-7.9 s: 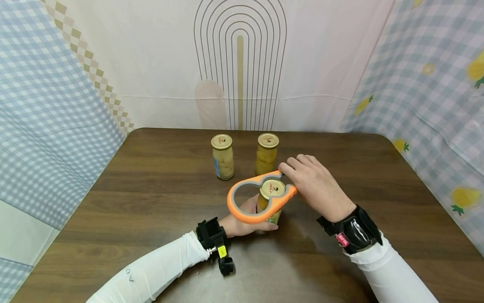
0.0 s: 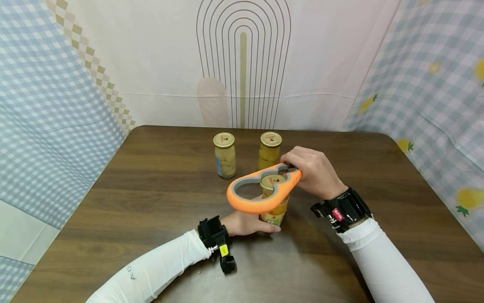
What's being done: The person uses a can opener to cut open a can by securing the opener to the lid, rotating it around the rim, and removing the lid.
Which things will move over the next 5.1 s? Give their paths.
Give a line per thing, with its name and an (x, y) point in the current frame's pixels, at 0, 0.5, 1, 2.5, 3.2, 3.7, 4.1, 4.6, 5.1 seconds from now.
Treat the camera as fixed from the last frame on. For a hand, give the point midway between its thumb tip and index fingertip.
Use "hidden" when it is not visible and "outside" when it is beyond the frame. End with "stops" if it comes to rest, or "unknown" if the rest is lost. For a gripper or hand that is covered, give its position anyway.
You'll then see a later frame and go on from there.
orange and gray jar opener: (267, 186) (265, 178) (266, 170) (273, 154) (278, 158) (278, 158) (280, 156) (282, 154) (284, 154)
glass jar of orange fruit: (273, 207) (273, 207) (274, 206) (279, 205) (284, 202) (285, 200) (288, 197) (290, 193) (292, 192)
gold jar lid with white underside: (273, 181) (273, 174) (273, 175) (281, 155) (287, 157) (287, 156) (290, 156) stops
left hand: (285, 216) (284, 213) (283, 216) (288, 215) (294, 212) (294, 210) (297, 206) (299, 203) (301, 201)
right hand: (282, 167) (287, 164) (289, 166) (296, 155) (303, 155) (305, 155) (307, 153) stops

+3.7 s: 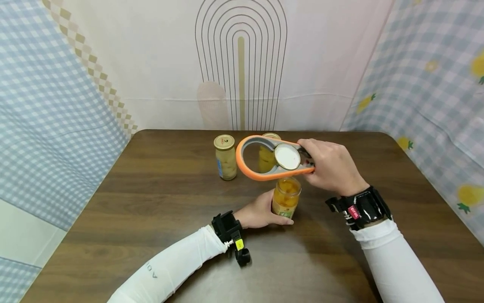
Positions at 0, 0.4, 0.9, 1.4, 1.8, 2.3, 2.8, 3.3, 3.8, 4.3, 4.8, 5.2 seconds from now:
glass jar of orange fruit: (286, 199) (288, 196) (291, 192) (292, 191) (295, 188) (297, 185) (298, 183) (300, 180) (301, 178) (303, 175) (303, 169) (304, 166)
left hand: (295, 209) (297, 204) (300, 202) (301, 200) (304, 196) (306, 192) (309, 187) (311, 185) (311, 182) (312, 179) (313, 173) (314, 171)

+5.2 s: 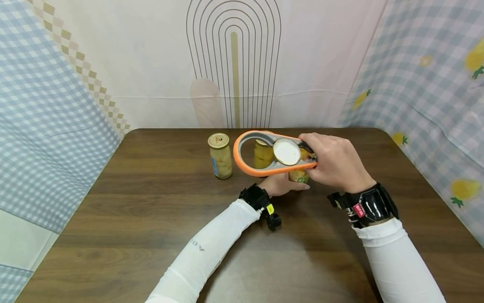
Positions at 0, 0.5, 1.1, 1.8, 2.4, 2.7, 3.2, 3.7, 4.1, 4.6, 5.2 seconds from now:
orange and gray jar opener: (277, 153) (275, 155) (274, 156) (273, 157) (272, 160) (272, 161) (272, 162) (270, 166) (269, 168) (266, 173) (267, 187)
gold jar lid with white underside: (287, 151) (285, 153) (283, 155) (283, 156) (281, 158) (281, 160) (281, 162) (278, 165) (278, 165) (274, 170) (275, 184)
left hand: (310, 171) (313, 170) (314, 169) (312, 170) (309, 172) (308, 174) (301, 175) (292, 180) (281, 186) (272, 190) (259, 193)
right hand: (305, 150) (303, 152) (301, 153) (303, 153) (302, 155) (301, 157) (301, 158) (299, 161) (297, 163) (292, 168) (295, 178)

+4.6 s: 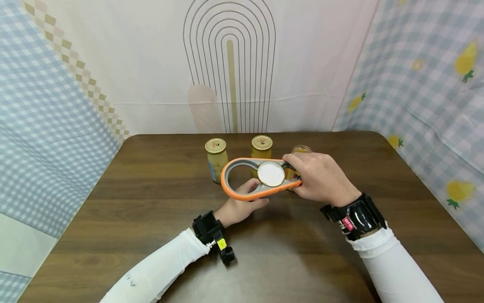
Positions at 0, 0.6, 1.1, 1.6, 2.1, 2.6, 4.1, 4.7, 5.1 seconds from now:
orange and gray jar opener: (262, 176) (264, 190) (266, 201) (264, 204) (262, 206) (263, 212) (263, 215) stops
gold jar lid with white underside: (271, 173) (271, 187) (273, 196) (272, 198) (269, 198) (269, 204) (268, 208) (267, 210) (267, 213)
left hand: (270, 193) (256, 196) (254, 194) (253, 195) (251, 193) stops
right hand: (288, 171) (291, 181) (293, 184) (291, 184) (286, 187) (286, 194) (284, 201) stops

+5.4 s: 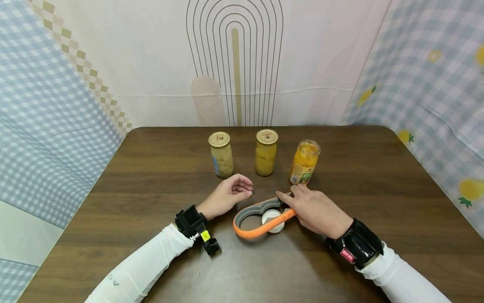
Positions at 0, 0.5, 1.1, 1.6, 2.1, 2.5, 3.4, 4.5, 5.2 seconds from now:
orange and gray jar opener: (266, 215) (267, 216) (267, 221) (266, 222) (263, 212) (262, 208) (260, 207) (260, 211) (260, 216)
left hand: (253, 189) (252, 189) (252, 189) (254, 189) (255, 184) (257, 180) (258, 170) (266, 157) (272, 151)

